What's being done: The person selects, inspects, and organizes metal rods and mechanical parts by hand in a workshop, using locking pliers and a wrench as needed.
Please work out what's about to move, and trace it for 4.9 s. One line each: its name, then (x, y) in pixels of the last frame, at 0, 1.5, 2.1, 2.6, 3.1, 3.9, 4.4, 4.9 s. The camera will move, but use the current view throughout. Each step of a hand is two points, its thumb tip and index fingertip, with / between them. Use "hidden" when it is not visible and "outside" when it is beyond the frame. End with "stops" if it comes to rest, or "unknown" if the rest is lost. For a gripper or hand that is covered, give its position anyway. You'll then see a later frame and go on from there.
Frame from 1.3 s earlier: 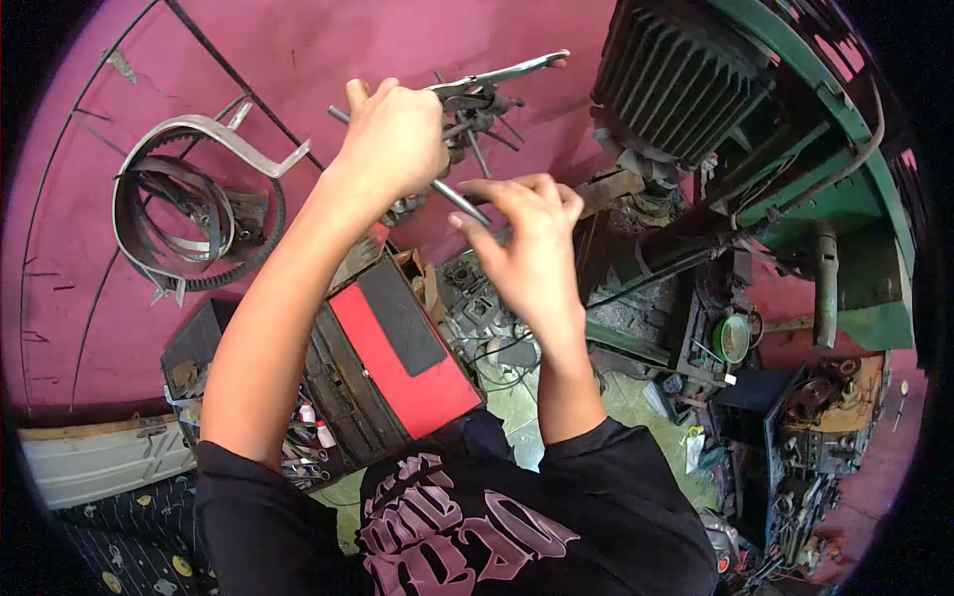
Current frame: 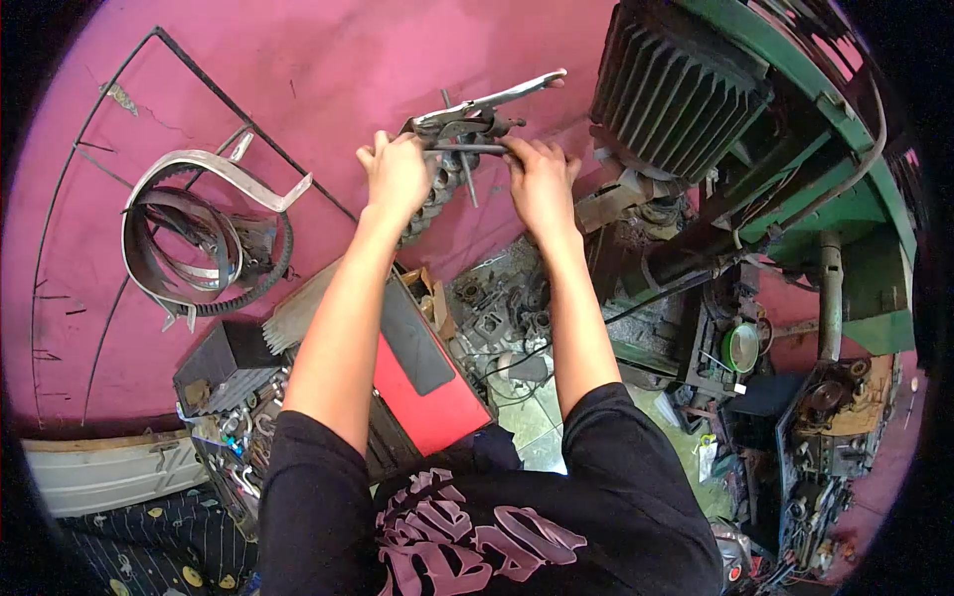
blue and orange plastic pump part: hidden (271, 505) (271, 505) (270, 505) (270, 506) (244, 509) (254, 450) (365, 301)
left hand: (429, 161)/(419, 154) (339, 483)/(327, 469) (291, 512)/(283, 505) (281, 520)/(267, 515) (284, 517)/(259, 509) (252, 520)/(227, 513) (263, 484)/(239, 478) (358, 365)/(355, 348)
right hand: (507, 160)/(504, 142) (362, 420)/(342, 400) (320, 488)/(313, 480) (306, 496)/(298, 489) (286, 496)/(276, 490) (264, 498)/(259, 493) (282, 432)/(263, 427) (413, 269)/(400, 256)

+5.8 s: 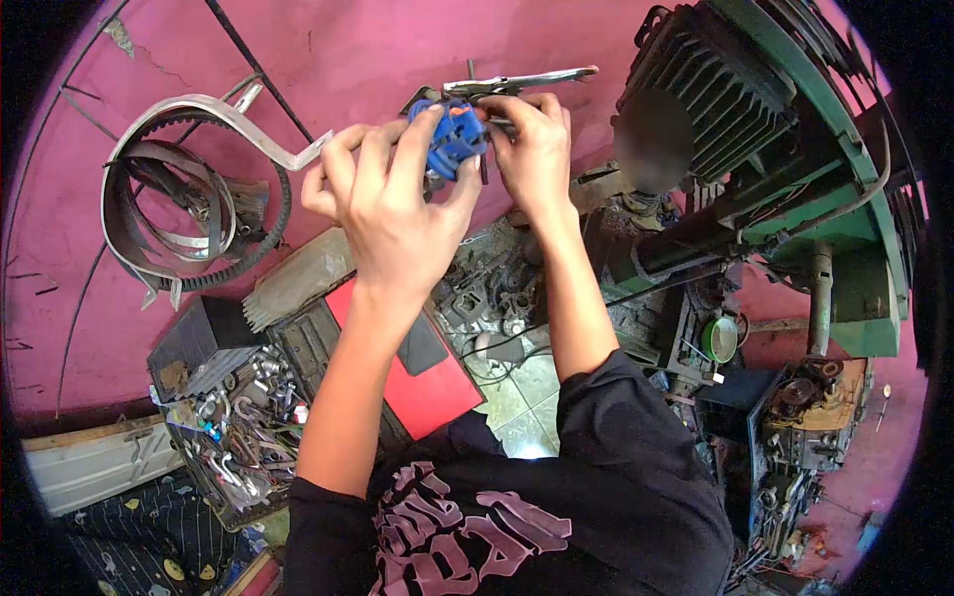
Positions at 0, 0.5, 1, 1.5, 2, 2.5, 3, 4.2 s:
blue and orange plastic pump part: (450, 137) (478, 104) (489, 117) stops
left hand: (462, 169)/(441, 113) (485, 116)/(471, 79) (496, 149)/(492, 92) (419, 338)/(401, 298) (318, 464)/(306, 456) (270, 502)/(257, 498) (242, 495)/(228, 488) (276, 470)/(270, 461)
right hand: (492, 123)/(485, 103) (509, 109)/(506, 93) (534, 144)/(531, 123) (480, 314)/(479, 301) (382, 396)/(372, 387) (281, 474)/(271, 467) (265, 478)/(258, 473) (309, 461)/(301, 448)

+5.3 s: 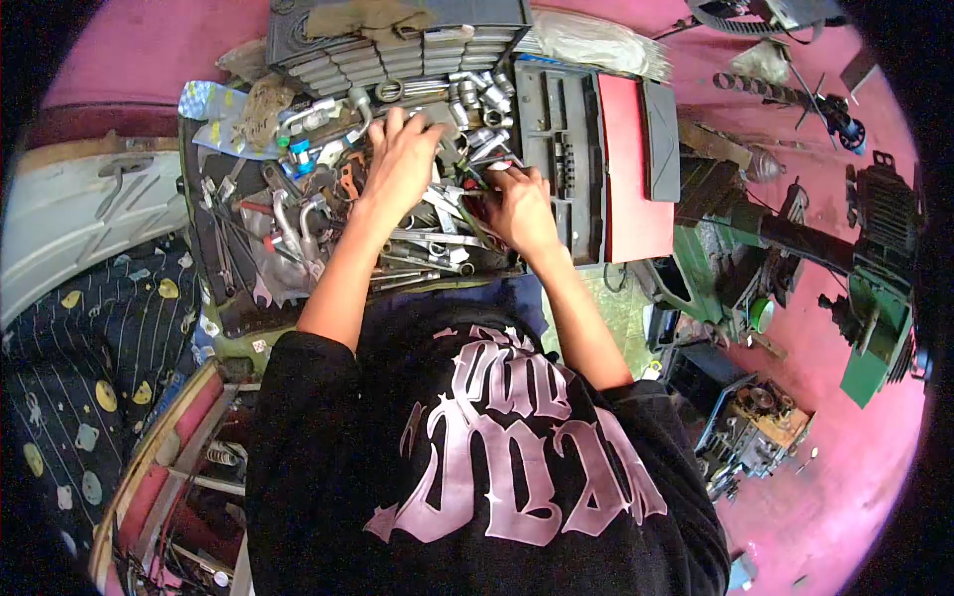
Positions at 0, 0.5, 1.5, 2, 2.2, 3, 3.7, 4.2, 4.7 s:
black and green handled pliers: (471, 179) (483, 177) (751, 157) (799, 128) (803, 123) (783, 109) stops
left hand: (427, 148)/(442, 130) (462, 163)/(465, 143) (746, 171)/(761, 171) (808, 135)/(819, 140) (817, 126)/(827, 130) (799, 110)/(797, 105) (685, 181)/(691, 167) (488, 253)/(490, 237) (436, 229)/(435, 217)
right hand: (486, 196)/(492, 178) (487, 196)/(491, 180) (733, 184)/(752, 177) (780, 136)/(791, 137) (783, 120)/(793, 123) (774, 111)/(776, 114) (677, 209)/(680, 204) (594, 240)/(591, 224) (515, 227)/(509, 215)

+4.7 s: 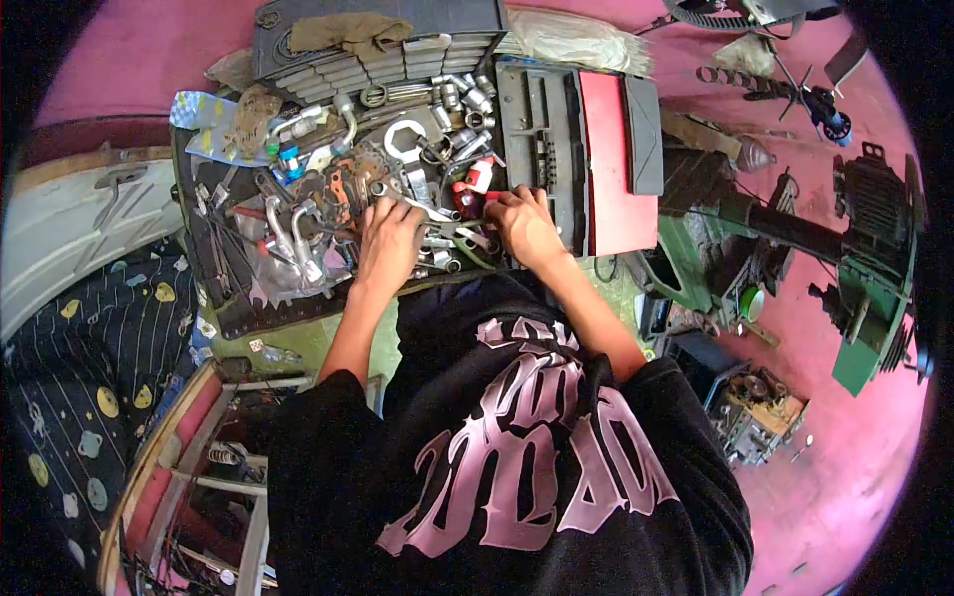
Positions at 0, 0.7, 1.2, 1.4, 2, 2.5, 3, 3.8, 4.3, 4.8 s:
green-handled long-nose pliers: (455, 234) (509, 250) (687, 185) (750, 161) (786, 112) stops
left hand: (422, 229)/(421, 217) (471, 258)/(475, 243) (684, 196)/(695, 186) (750, 168)/(762, 166) (793, 116)/(802, 116) (808, 103)/(810, 103) (802, 96)/(808, 93) (547, 231)/(542, 217) (436, 276)/(425, 260) (396, 213)/(393, 192)
right hand: (498, 224)/(493, 212) (567, 270)/(557, 257) (687, 217)/(695, 208) (735, 184)/(745, 178) (767, 125)/(776, 123) (774, 125)/(781, 126) (772, 124)/(781, 124) (665, 230)/(675, 211) (657, 182)/(663, 164) (495, 192)/(485, 172)

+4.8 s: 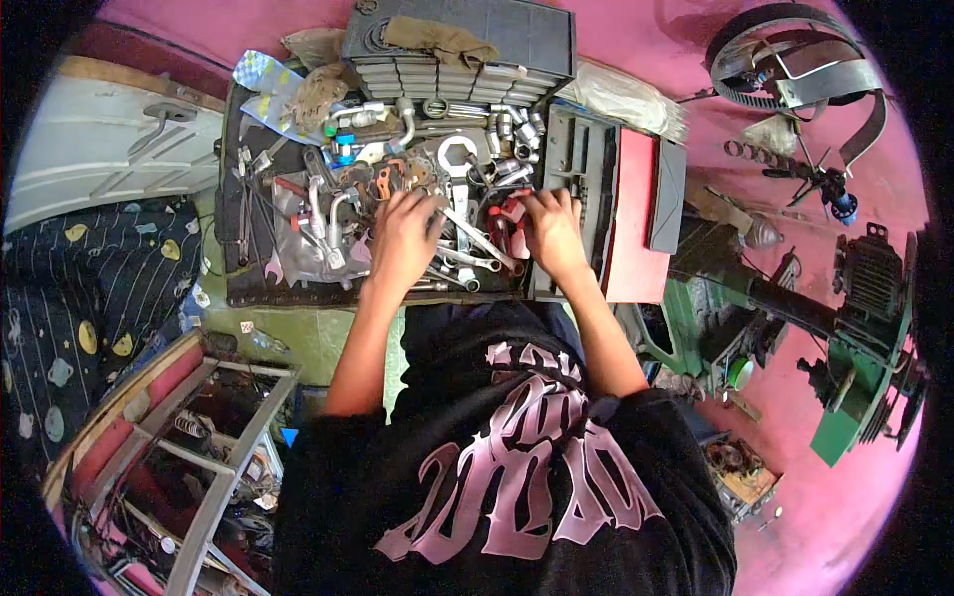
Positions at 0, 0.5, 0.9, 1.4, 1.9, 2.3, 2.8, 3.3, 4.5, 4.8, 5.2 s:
dark Y-shaped socket wrench: (489, 194) (492, 190) (516, 187) (563, 225) (639, 225) (730, 190) (766, 161) (769, 156) hidden hidden hidden
left hand: (438, 219)/(440, 200) (467, 165)/(479, 156) (482, 175)/(490, 158) (541, 212)/(546, 200) (653, 226)/(662, 212) (759, 192)/(770, 184) (792, 159)/(797, 147) (796, 147)/(801, 137) (539, 279)/(535, 258) (438, 266)/(432, 245) (335, 283)/(329, 265)
right hand: (529, 222)/(524, 202) (533, 196)/(529, 183) (549, 204)/(558, 193) (607, 256)/(613, 243) (673, 277)/(684, 265) (740, 238)/(752, 234) (770, 202)/(780, 203) (767, 182)/(776, 188) (667, 303)/(681, 290) (624, 278)/(633, 261) (517, 271)/(517, 251)

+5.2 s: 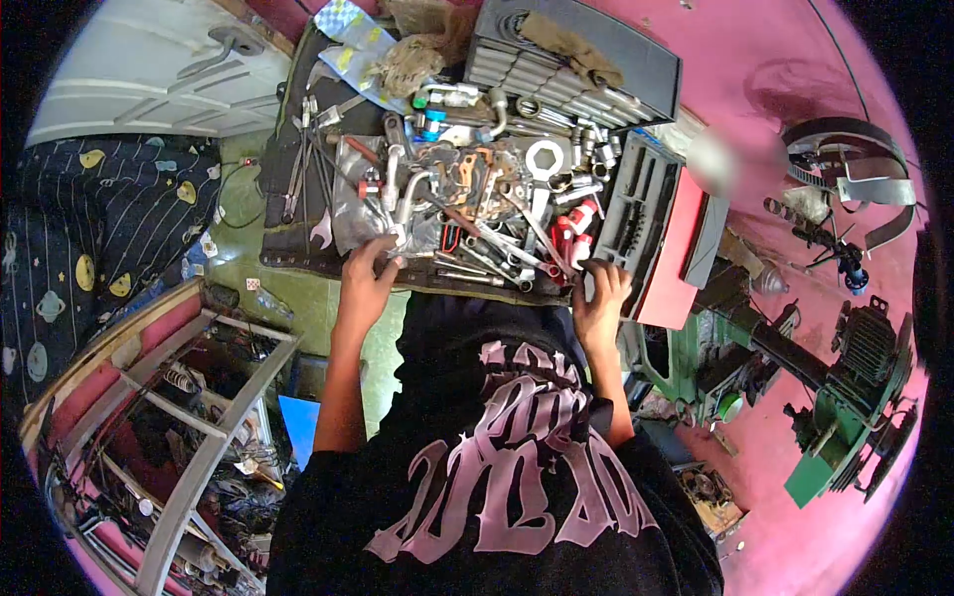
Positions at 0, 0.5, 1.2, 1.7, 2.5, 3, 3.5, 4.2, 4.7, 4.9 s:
rusty red-handled tool: (459, 219) (448, 203) (471, 211) (542, 250) (796, 295) (829, 270) (836, 250) hidden hidden hidden
left hand: (397, 260)/(393, 241) (426, 204)/(434, 189) (439, 215)/(448, 188) (506, 234)/(536, 212) (782, 286)/(802, 289) (820, 267)/(832, 269) (829, 249)/(832, 244) (824, 218)/(822, 221) (707, 269)/(713, 254) (633, 308)/(637, 292)
right hand: (579, 282)/(585, 263) (472, 232)/(466, 212) (504, 241)/(501, 222) (568, 292)/(575, 279) (781, 332)/(801, 329) (819, 290)/(836, 288) (837, 260)/(847, 256) (832, 240)/(843, 239) (719, 285)/(738, 275) (689, 310)/(703, 296)

